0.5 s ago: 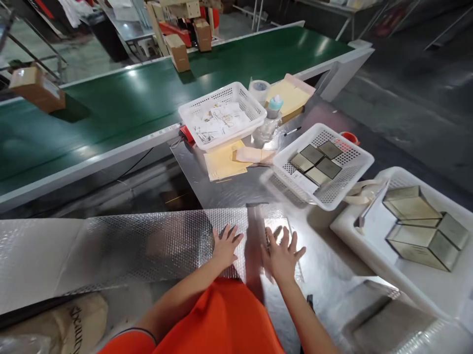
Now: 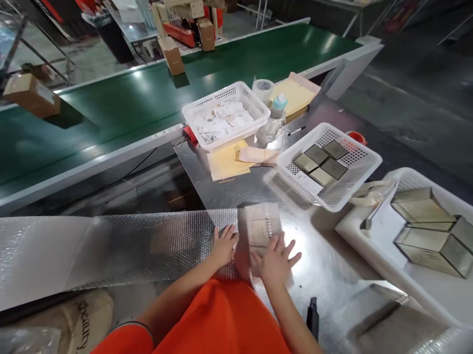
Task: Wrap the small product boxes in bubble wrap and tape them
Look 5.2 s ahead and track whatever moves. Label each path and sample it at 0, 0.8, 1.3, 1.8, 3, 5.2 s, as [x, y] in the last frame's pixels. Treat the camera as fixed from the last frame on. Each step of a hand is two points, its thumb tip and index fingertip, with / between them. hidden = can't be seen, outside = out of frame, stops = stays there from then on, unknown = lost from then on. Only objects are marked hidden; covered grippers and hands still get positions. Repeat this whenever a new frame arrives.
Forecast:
bubble-wrapped bundle of boxes: [265, 239] [293, 239] [294, 244] [294, 244] [294, 244] [288, 243]
long bubble wrap sheet: [133, 251] [161, 246] [184, 252] [193, 252] [179, 229] [181, 272]
black utility knife: [313, 320] [313, 320] outside outside [260, 250] hidden
left hand: [233, 249]/[240, 235] [248, 253]/[252, 231] [241, 243]/[242, 240] [245, 235]/[247, 229] [237, 232]/[246, 213] unknown
right hand: [258, 249]/[274, 234] [283, 249]/[290, 232] [325, 303]/[334, 295] [315, 338]/[314, 334] [258, 258]/[256, 256] [280, 255]/[287, 231]

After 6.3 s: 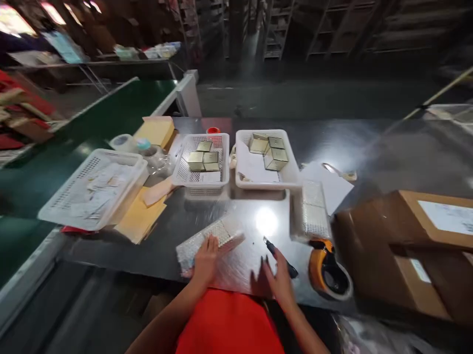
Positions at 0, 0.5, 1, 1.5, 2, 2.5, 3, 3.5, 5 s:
bubble-wrapped bundle of boxes: [211, 244] [211, 245] [214, 245] [214, 245] [215, 243] [212, 232] [211, 217] [207, 198] [208, 221]
orange tape dispenser: [328, 268] [329, 269] [261, 293] [209, 251] [220, 305] [211, 267] [207, 253] hidden [215, 237]
left hand: [215, 251]/[218, 239] [204, 259]/[215, 245] [205, 258]/[209, 248] [199, 255]/[204, 237] [204, 264]/[209, 229] [199, 240]/[205, 210] [198, 232]/[201, 208] [195, 211]/[198, 190] [205, 239]/[204, 210]
right hand: [266, 265]/[272, 249] [315, 275]/[327, 280] [261, 305]/[264, 308] [208, 250]/[212, 260] [218, 316]/[222, 315] [213, 273]/[213, 278] [208, 259]/[209, 266] unknown

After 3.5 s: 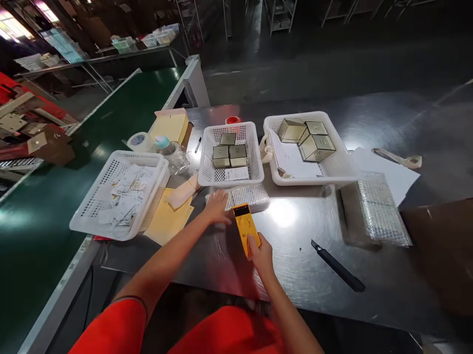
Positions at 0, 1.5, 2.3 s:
bubble-wrapped bundle of boxes: [238, 200] [243, 227] [250, 240]
orange tape dispenser: hidden [261, 250] [422, 302]
left hand: [228, 216]/[228, 192] [244, 248]/[238, 214] [261, 233]/[247, 213]

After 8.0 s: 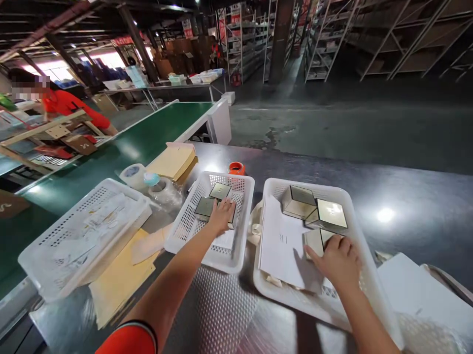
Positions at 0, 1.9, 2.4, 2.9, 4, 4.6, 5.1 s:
long bubble wrap sheet: [222, 310] [222, 310] [222, 310] [222, 310] [222, 310] [222, 310] outside
small gold product box: [225, 211] outside outside outside [174, 319] [173, 328] [172, 324]
small gold product box: [324, 244] outside [198, 351] [204, 338] outside outside outside
left hand: [225, 226]/[234, 203] outside outside [161, 343]/[166, 345] [181, 340]/[181, 294] [176, 333]/[178, 291] outside
right hand: [310, 242]/[333, 235] outside [210, 342]/[211, 322] [212, 324]/[209, 327] outside/[197, 317] outside/[189, 316] [171, 351]/[186, 314]

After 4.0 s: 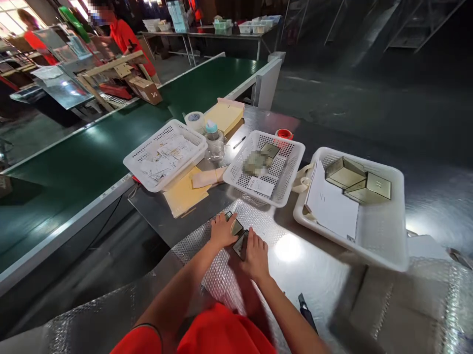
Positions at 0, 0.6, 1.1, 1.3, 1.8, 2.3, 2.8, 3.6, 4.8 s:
long bubble wrap sheet: [166, 285] [166, 285] [144, 297] [135, 309] [130, 306] [121, 313] [124, 308] [160, 286] [110, 328]
small gold product box: [232, 224] [232, 228] [230, 227] [232, 228] [226, 237] [224, 236] [225, 234] [224, 236] [221, 232]
small gold product box: [245, 246] [243, 245] [248, 247] [251, 246] [244, 258] [241, 256] [241, 254] [241, 259] [246, 263]
left hand: [237, 236]/[236, 213] [234, 232]/[234, 211] [207, 279]/[214, 258] [212, 284]/[220, 261] [221, 282]/[219, 255] [221, 282]/[218, 255] [221, 282]/[219, 255] [238, 265]/[239, 241] [219, 249]/[226, 246]
right hand: [245, 260]/[249, 227] [231, 252]/[242, 226] [229, 240]/[239, 224] [232, 238]/[243, 223] [226, 247]/[236, 233] [223, 246]/[234, 232] [223, 245]/[234, 230] [272, 215]/[272, 213] [227, 257]/[221, 245]

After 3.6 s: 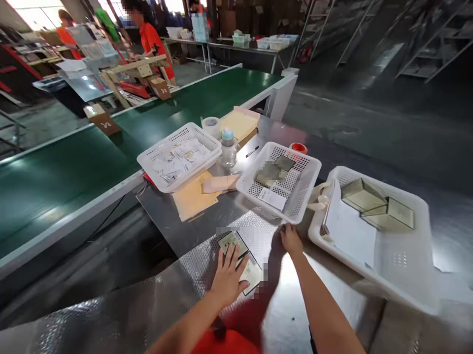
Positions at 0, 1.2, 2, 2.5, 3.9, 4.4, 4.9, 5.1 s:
long bubble wrap sheet: [166, 295] [116, 338] [102, 340] [93, 337] [91, 326] [96, 320] [96, 315] [90, 316]
small gold product box: [232, 246] [229, 242] [232, 246] [227, 251] [248, 241] [250, 240] [238, 247] [235, 249]
small gold product box: [250, 273] [255, 279] [254, 278] [243, 278] [265, 273] [266, 270] [250, 278] [244, 279]
left hand: [245, 279]/[249, 254] [227, 259]/[233, 257] [233, 257]/[233, 265] [225, 263]/[230, 266] unknown
right hand: [283, 229]/[283, 227] [235, 269]/[228, 255] [241, 262]/[239, 245] [233, 254]/[237, 242] [241, 253]/[253, 240] [246, 250]/[256, 237] [249, 262]/[253, 244] [242, 264]/[248, 246]

